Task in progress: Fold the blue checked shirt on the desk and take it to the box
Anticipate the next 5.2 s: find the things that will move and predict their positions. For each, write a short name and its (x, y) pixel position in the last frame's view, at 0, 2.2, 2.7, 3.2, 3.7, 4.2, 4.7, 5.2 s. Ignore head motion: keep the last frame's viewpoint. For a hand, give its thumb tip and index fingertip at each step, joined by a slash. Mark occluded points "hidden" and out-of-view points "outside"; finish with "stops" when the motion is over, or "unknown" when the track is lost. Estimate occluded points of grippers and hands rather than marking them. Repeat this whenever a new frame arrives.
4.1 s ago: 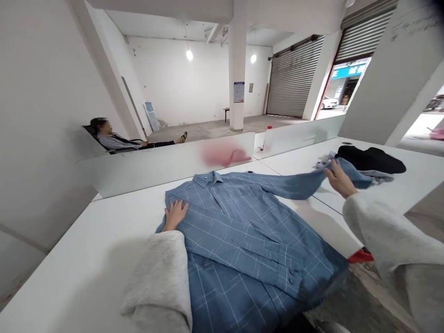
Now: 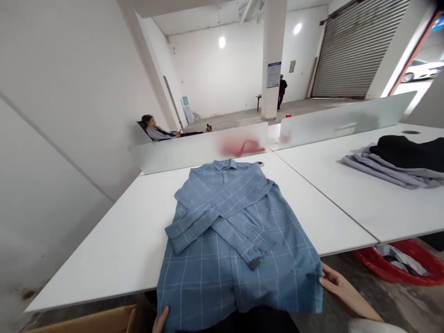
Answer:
blue checked shirt: (232, 240) (227, 206) (225, 206) (228, 212) (230, 214) (229, 210) (229, 210) (228, 207)
left hand: (165, 302)/(169, 292) (213, 209)/(208, 202) (190, 208)/(179, 204) unknown
right hand: (318, 275)/(304, 266) (245, 193)/(248, 186) (247, 192)/(248, 185) (274, 175)/(275, 174) (266, 175)/(269, 180) (265, 170)/(271, 175) (263, 167)/(270, 173) (265, 168)/(268, 173)

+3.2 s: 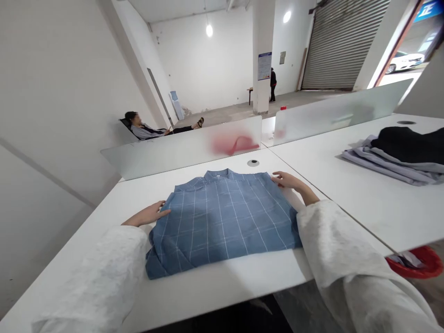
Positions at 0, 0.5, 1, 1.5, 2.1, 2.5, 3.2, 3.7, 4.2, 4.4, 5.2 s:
blue checked shirt: (222, 220) (224, 224) (222, 220) (222, 218) (221, 215) (221, 213) (222, 211) (221, 211) (217, 204) (217, 197) (219, 193)
right hand: (271, 176)/(272, 174) (262, 176)/(266, 181) (261, 170)/(268, 176) (259, 167)/(266, 174) (260, 168)/(264, 173) (261, 166)/(263, 171) (259, 170)/(263, 172) (228, 202)/(218, 188) (215, 241)/(201, 222) (217, 230)/(205, 220) (237, 182)/(237, 175)

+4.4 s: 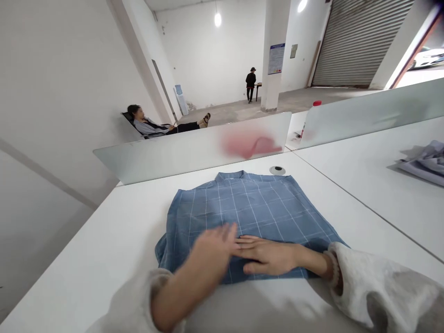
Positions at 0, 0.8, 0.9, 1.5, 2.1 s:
blue checked shirt: (239, 222) (235, 208) (234, 206) (239, 219) (262, 303)
left hand: (227, 239)/(228, 221) (211, 206)/(202, 196) (209, 203)/(197, 195) (209, 222)/(195, 213) (207, 331)/(194, 296)
right hand: (245, 277)/(225, 257) (258, 195)/(257, 184) (257, 193)/(256, 183) (265, 205)/(262, 194) outside/(314, 294)

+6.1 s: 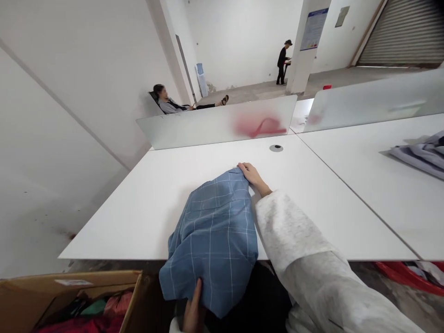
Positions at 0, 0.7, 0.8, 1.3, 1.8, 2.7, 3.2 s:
blue checked shirt: (214, 239) (218, 252) (218, 252) (221, 243) (221, 239) (233, 250) (42, 317)
right hand: (239, 163)/(238, 169) (228, 191)/(226, 175) (222, 212)/(216, 193) (213, 201)/(209, 194) (191, 216)/(189, 200) (232, 200)/(235, 196) (95, 248)/(106, 234)

